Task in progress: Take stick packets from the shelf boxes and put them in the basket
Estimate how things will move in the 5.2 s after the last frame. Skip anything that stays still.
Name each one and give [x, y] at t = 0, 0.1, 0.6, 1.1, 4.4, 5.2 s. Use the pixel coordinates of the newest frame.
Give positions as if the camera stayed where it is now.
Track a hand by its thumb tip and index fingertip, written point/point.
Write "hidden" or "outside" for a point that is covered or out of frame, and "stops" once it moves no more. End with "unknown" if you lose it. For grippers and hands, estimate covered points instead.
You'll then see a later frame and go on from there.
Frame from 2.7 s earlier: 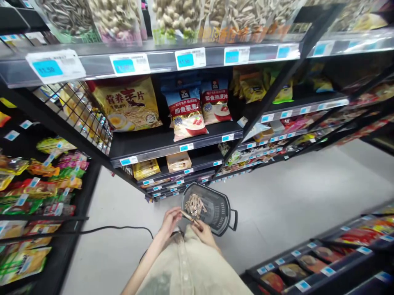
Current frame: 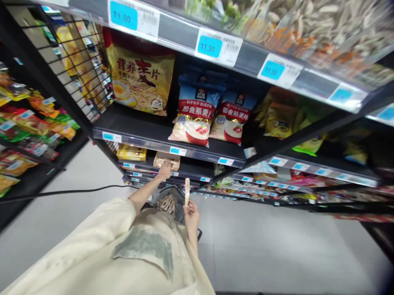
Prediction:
left hand: [177, 168]/[174, 163] [176, 165]/[174, 162] [170, 169]/[173, 164] [169, 172]/[172, 165] [131, 155]/[131, 152] [122, 171]/[121, 160]
right hand: [186, 205]/[189, 201] [185, 198]/[188, 194] [179, 166]/[178, 165] [170, 162]/[169, 161] [149, 156]/[150, 157] [145, 170]/[146, 166]

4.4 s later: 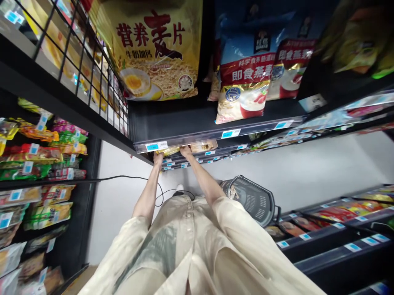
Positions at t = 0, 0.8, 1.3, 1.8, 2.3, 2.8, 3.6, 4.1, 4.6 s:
yellow display box of stick packets: [170, 151] [173, 158] [196, 193] [223, 221] [214, 227] [196, 221] [215, 207] [211, 197] [202, 195]
left hand: [162, 153]/[159, 150] [170, 174]/[159, 163] [183, 208]/[179, 195] [212, 236]/[204, 223] [200, 245]/[196, 225] [182, 237]/[182, 216] [203, 214]/[206, 199] [184, 170]/[180, 168] [185, 161]/[182, 160]
right hand: [180, 147]/[180, 147] [188, 163]/[186, 159] [216, 206]/[211, 197] [246, 240]/[240, 226] [216, 246]/[214, 229] [196, 240]/[196, 227] [215, 216]/[213, 207] [208, 203]/[208, 199] [203, 201]/[202, 199]

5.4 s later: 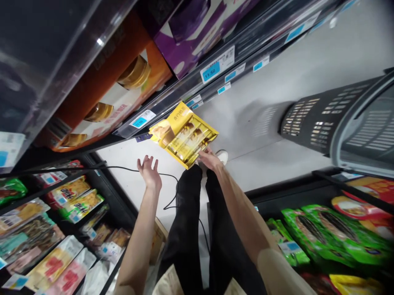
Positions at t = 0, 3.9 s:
left hand: [148, 159]/[138, 156] [185, 111]/[182, 104]
right hand: [198, 152]/[199, 147] [206, 89]/[210, 73]

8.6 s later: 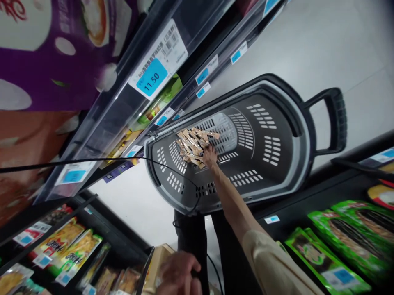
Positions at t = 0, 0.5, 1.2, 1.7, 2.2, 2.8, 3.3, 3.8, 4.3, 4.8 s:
right hand: [207, 154]/[204, 151] [214, 178]/[210, 173] unknown

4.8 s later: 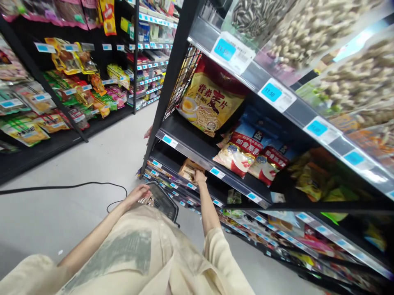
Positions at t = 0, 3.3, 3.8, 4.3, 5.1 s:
beige stick packet: hidden [145, 203] [168, 237] [201, 264] [214, 275]
left hand: [151, 188]/[149, 188] [139, 211]/[140, 209] [162, 239]/[162, 242] [182, 272]/[191, 261] [205, 284]/[200, 268]
right hand: [194, 174]/[194, 171] [117, 285]/[125, 272] unknown

